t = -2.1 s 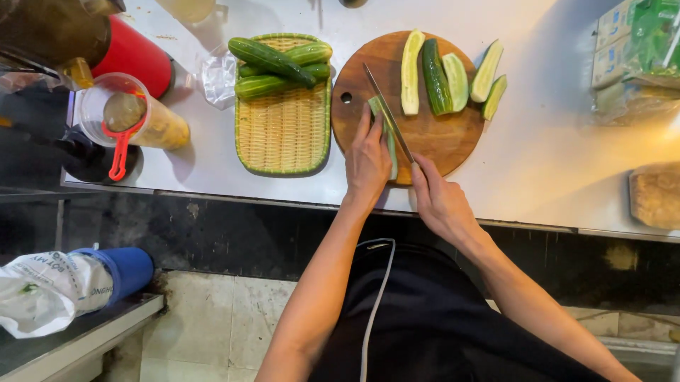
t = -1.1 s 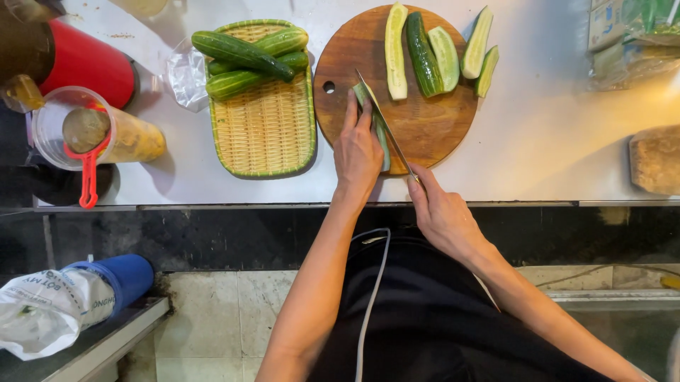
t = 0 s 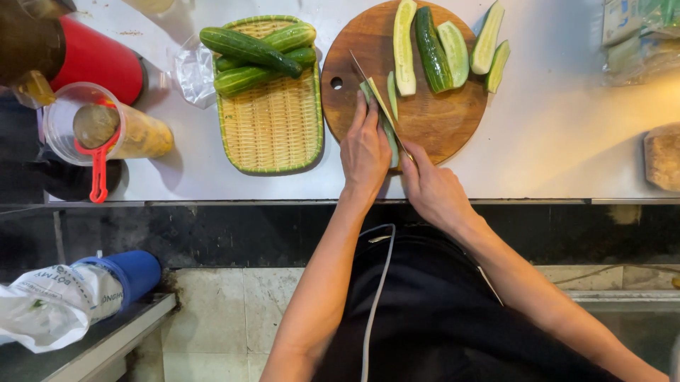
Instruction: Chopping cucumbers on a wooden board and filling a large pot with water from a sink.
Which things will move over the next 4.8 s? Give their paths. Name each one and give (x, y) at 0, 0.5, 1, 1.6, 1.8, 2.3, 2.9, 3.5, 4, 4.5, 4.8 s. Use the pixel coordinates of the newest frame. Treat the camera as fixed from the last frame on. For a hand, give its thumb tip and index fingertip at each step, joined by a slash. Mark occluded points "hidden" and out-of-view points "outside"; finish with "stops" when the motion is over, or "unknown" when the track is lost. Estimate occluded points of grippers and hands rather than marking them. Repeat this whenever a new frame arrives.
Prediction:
kitchen knife: (382, 109) (396, 124) (386, 115) (395, 126) (397, 131) (391, 127) (389, 122) (389, 121) (387, 126) (395, 119) (387, 125)
left hand: (379, 127)/(374, 98) (376, 124)/(371, 99) (380, 123)/(375, 98) (378, 128)/(373, 100) (378, 128)/(374, 101) (383, 134)/(379, 108) (384, 139)/(378, 108) (382, 136)/(377, 108) (384, 140)/(380, 111) (382, 136)/(379, 111) (382, 135)/(379, 112)
right hand: (407, 163)/(401, 147) (422, 179)/(416, 164) (413, 171)/(408, 155) (423, 181)/(416, 168) (424, 185)/(417, 172) (419, 181)/(413, 167) (419, 177)/(411, 164) (419, 177)/(413, 165) (414, 178)/(408, 164) (424, 177)/(418, 164) (418, 182)/(413, 169)

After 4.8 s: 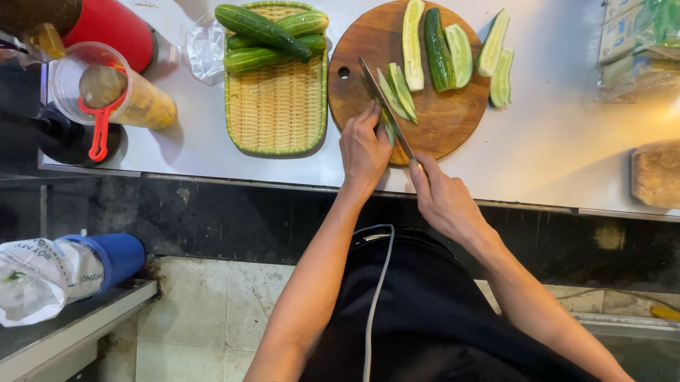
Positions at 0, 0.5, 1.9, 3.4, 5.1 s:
kitchen knife: (389, 114) (398, 120) (383, 112) (392, 117) (412, 122)
cucumber piece: (386, 123) (388, 121) (379, 117) (381, 113) (361, 101)
left hand: (383, 125)/(382, 104) (383, 128)/(382, 103) (379, 131)/(377, 109) (380, 128)/(380, 106) (365, 120)/(362, 104)
right hand: (414, 170)/(409, 160) (419, 173)/(415, 163) (406, 168)/(401, 156) (416, 172)/(411, 162) (440, 180)/(437, 168)

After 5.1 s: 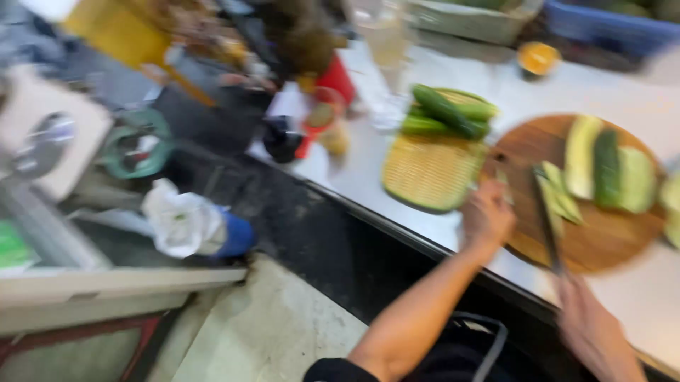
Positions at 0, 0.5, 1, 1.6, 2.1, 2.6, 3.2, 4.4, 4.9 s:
kitchen knife: (549, 223) (537, 194) (523, 161) outside hidden hidden hidden hidden hidden
cucumber piece: (503, 186) hidden hidden (536, 209) hidden hidden hidden hidden hidden
left hand: (500, 203)/(502, 189) (552, 207)/(534, 173) (601, 206)/(574, 170) (408, 247)/(415, 234) (171, 276)/(192, 276) (121, 255)/(97, 257) (47, 156)/(33, 157) unknown

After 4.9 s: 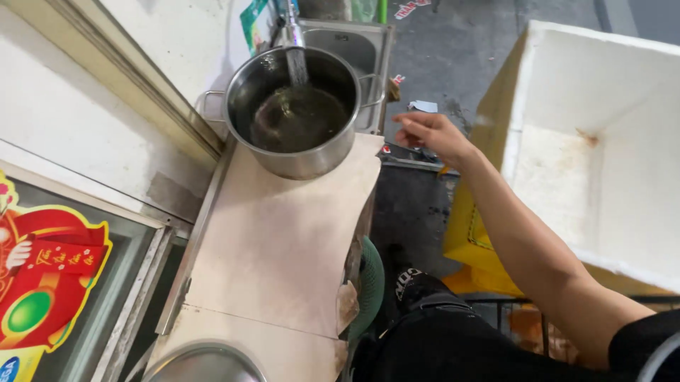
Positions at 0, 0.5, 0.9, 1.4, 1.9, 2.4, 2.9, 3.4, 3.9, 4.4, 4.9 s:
steel pot lid: (204, 367) (204, 367) (204, 367) (204, 367) (204, 367) (204, 367) (204, 367) outside (228, 328) (291, 143) (280, 134)
flexible chrome faucet spout: (294, 30) (294, 30) (294, 30) (294, 30) (294, 30) (294, 30) (294, 30) (294, 30) (294, 30) (294, 30) (321, 12)
right hand: (405, 121)/(396, 117) (339, 18)/(333, 22) (292, 13)/(290, 8) (280, 17)/(277, 18) (279, 16)/(280, 18) (280, 15)/(289, 16) (304, 26)/(297, 13) (354, 56)/(355, 63) (372, 78)/(364, 80) (362, 56)/(361, 64) outside

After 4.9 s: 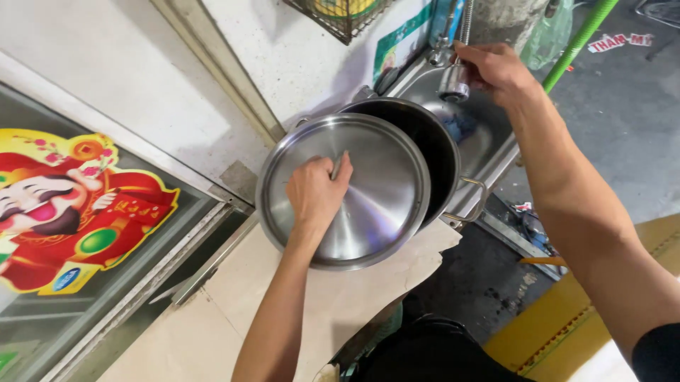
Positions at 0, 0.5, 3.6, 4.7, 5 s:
steel pot lid: (343, 191) (381, 166) outside outside outside
large steel pot: (414, 154) (414, 154) outside outside outside
flexible chrome faucet spout: (456, 81) (464, 119) hidden hidden hidden
left hand: (347, 160)/(328, 188) (391, 136)/(371, 160) outside outside outside
right hand: (459, 45)/(460, 61) (466, 104)/(478, 95) outside outside outside

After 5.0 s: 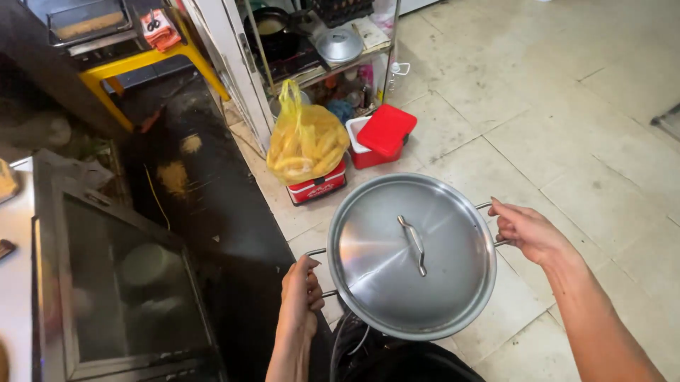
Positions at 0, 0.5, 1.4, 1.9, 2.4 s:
steel pot lid: (411, 256) (409, 111) (394, 77) (387, 109) (383, 112)
large steel pot: (409, 265) (409, 114) (391, 79) (385, 110) (382, 113)
left hand: (308, 263)/(310, 270) (349, 122)/(351, 127) (369, 97)/(371, 100) (371, 132)/(373, 136) (361, 128)/(370, 135)
right hand: (495, 202)/(489, 217) (456, 75)/(456, 87) (410, 51)/(414, 56) (398, 81)/(402, 85) (394, 88)/(399, 92)

